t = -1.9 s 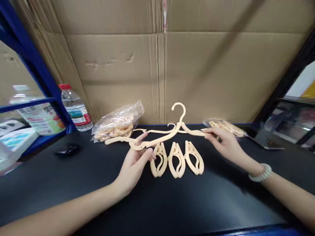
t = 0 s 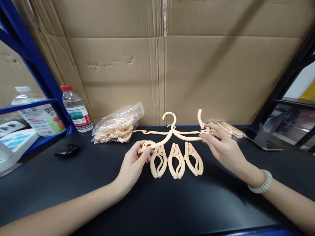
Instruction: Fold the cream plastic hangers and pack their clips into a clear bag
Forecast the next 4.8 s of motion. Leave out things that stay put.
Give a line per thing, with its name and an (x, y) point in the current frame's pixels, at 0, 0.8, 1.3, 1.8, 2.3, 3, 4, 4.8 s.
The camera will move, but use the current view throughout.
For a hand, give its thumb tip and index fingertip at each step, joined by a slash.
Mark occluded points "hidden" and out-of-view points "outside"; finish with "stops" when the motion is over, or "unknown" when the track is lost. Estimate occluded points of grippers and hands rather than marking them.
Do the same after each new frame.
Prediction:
cream folding hanger: (173, 132) (182, 163) (182, 170) (180, 174) (197, 153) (207, 156) (210, 158) (210, 158)
cream folding hanger: (165, 132) (165, 132) (165, 132) (165, 132) (165, 132) (165, 132) (180, 134) (180, 134)
left hand: (153, 147)/(153, 146) (157, 151)/(154, 145) (168, 162)/(166, 148) (171, 164)/(169, 151) (163, 155)/(164, 146) (159, 155)/(158, 148) (158, 151)/(157, 147) (155, 149)/(154, 144)
right hand: (207, 139)/(199, 137) (205, 137)/(204, 132) (196, 171)/(179, 167) (195, 190)/(176, 176) (199, 147)/(191, 147) (202, 149)/(210, 153) (203, 137)/(202, 139) (209, 130)/(207, 131)

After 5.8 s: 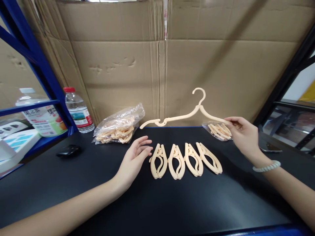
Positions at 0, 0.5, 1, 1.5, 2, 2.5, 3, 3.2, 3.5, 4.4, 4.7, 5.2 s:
cream folding hanger: (199, 107) (176, 130) (172, 132) (175, 135) (175, 135) (179, 147) (174, 135) (174, 135) (176, 144) (178, 162) (179, 162) (183, 177)
left hand: (151, 146)/(148, 138) (160, 154)/(158, 140) (156, 147)/(155, 141) (154, 148)/(155, 141) (155, 149)/(156, 143) (155, 149)/(156, 145) (151, 145)/(150, 140) (151, 144)/(150, 139) (153, 144)/(150, 138) (168, 157)/(166, 155) (169, 158)/(168, 158) (175, 164)/(172, 164)
right hand: (226, 122)/(225, 121) (211, 133)/(207, 132) (205, 139)/(201, 138) (207, 141)/(201, 142) (212, 138)/(203, 138) (214, 138)/(202, 138) (208, 137)/(204, 133) (206, 139)/(203, 132) (210, 136)/(204, 130) (192, 175)/(177, 159) (193, 174)/(178, 160) (193, 194)/(175, 173)

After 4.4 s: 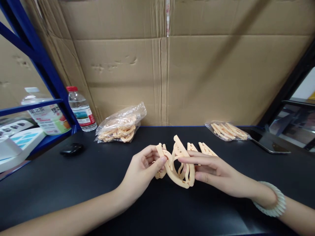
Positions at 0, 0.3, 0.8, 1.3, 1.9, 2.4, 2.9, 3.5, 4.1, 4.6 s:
cream folding hanger: (208, 151) (208, 151) (208, 151) (208, 151) (208, 151) (208, 151) (212, 157) (197, 138) (192, 133) (192, 133)
cream folding hanger: (180, 165) (181, 164) (185, 182) (218, 142) (233, 160) (233, 160) (229, 154) (212, 140) (207, 135) (207, 135)
cream folding hanger: (160, 168) (160, 168) (160, 168) (160, 168) (160, 168) (160, 168) (163, 156) (156, 138) stops
cream folding hanger: (178, 163) (178, 163) (178, 163) (178, 163) (178, 163) (178, 163) (180, 160) (169, 138) (168, 135) (168, 135)
cream folding hanger: (192, 149) (192, 149) (192, 149) (192, 149) (192, 149) (192, 149) (198, 159) (182, 137) (180, 134) (180, 134)
clear plastic bag: (126, 115) (126, 115) (126, 115) (126, 115) (126, 115) (126, 115) (126, 115) (126, 115) (129, 117) (165, 138)
left hand: (169, 158)/(167, 156) (170, 159)/(169, 159) (176, 166)/(174, 165) (169, 164)/(169, 157) (169, 174)/(177, 168) (172, 183)/(184, 174) (177, 204)/(185, 171) (171, 161)/(173, 143) (140, 128)/(140, 113) (152, 155)/(162, 160)
right hand: (194, 177)/(179, 160) (195, 176)/(180, 161) (196, 197)/(177, 175) (212, 137)/(208, 136) (220, 148)/(228, 151) (226, 150)/(221, 155) (213, 182)/(199, 156) (181, 147)/(180, 136) (181, 172)/(178, 156) (195, 140)/(191, 141)

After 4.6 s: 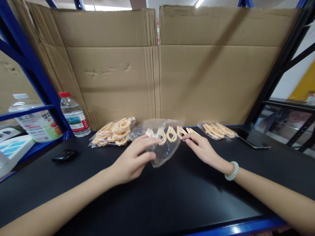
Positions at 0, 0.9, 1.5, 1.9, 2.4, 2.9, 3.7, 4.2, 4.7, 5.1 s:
cream folding hanger: (192, 133) (192, 133) (192, 133) (192, 133) (194, 136) (196, 137) (202, 146) (208, 149) (202, 196) (186, 187)
clear plastic bag: (158, 140) (183, 176) (181, 175) (180, 174) (180, 169) (179, 168) (181, 169) (179, 169) (179, 167) (177, 167)
left hand: (145, 155)/(155, 159) (167, 170)/(169, 179) (172, 188)/(174, 182) (169, 187)/(175, 188) (170, 184)/(174, 186) (166, 183)/(176, 180) (168, 186)/(178, 182) (169, 190)/(179, 184) (168, 190)/(180, 185) (166, 191)/(180, 189)
right hand: (186, 140)/(182, 141) (178, 167)/(171, 152) (179, 165)/(172, 153) (179, 164)/(173, 152) (200, 137)/(187, 133) (205, 142)/(193, 141) (213, 146)/(202, 145) (222, 153)/(216, 150) (239, 220)/(221, 211) (213, 224)/(189, 204)

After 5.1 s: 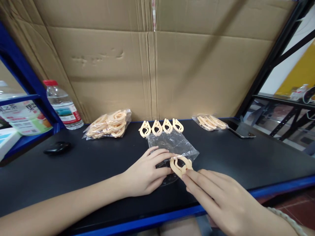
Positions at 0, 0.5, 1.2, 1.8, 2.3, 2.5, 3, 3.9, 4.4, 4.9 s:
cream folding hanger: (178, 126) (178, 126) (178, 126) (180, 126) (195, 130) (199, 132) (191, 177) (168, 154) (161, 148) (160, 147)
cream folding hanger: (181, 167) (176, 160) (181, 144) stops
left hand: (162, 175)/(175, 173) (159, 177)/(173, 175) (160, 175)/(177, 175) (161, 173)/(174, 172) (162, 173)/(174, 173) (163, 173)/(175, 170) (164, 173)/(177, 163) stops
right hand: (203, 195)/(183, 182) (177, 184)/(170, 179) (180, 162)/(184, 164) (182, 123)/(176, 123) (203, 131)/(200, 132) (210, 131)/(204, 132) (224, 196)/(199, 184) (170, 179)/(166, 171) (170, 167)/(167, 162) (169, 193)/(159, 170)

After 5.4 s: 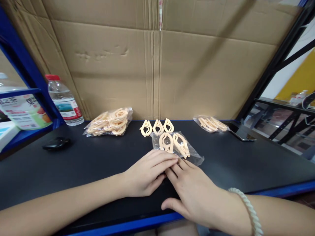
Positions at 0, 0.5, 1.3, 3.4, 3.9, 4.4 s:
cream folding hanger: (168, 126) (168, 126) (168, 126) hidden (191, 129) (201, 181)
left hand: (162, 174)/(182, 163) (163, 174)/(181, 164) (163, 175)/(181, 164) (161, 174)/(174, 176) (165, 172)/(178, 172) (163, 170)/(180, 160)
right hand: (157, 207)/(163, 169) (157, 200)/(162, 164) (162, 203)/(164, 166) unknown

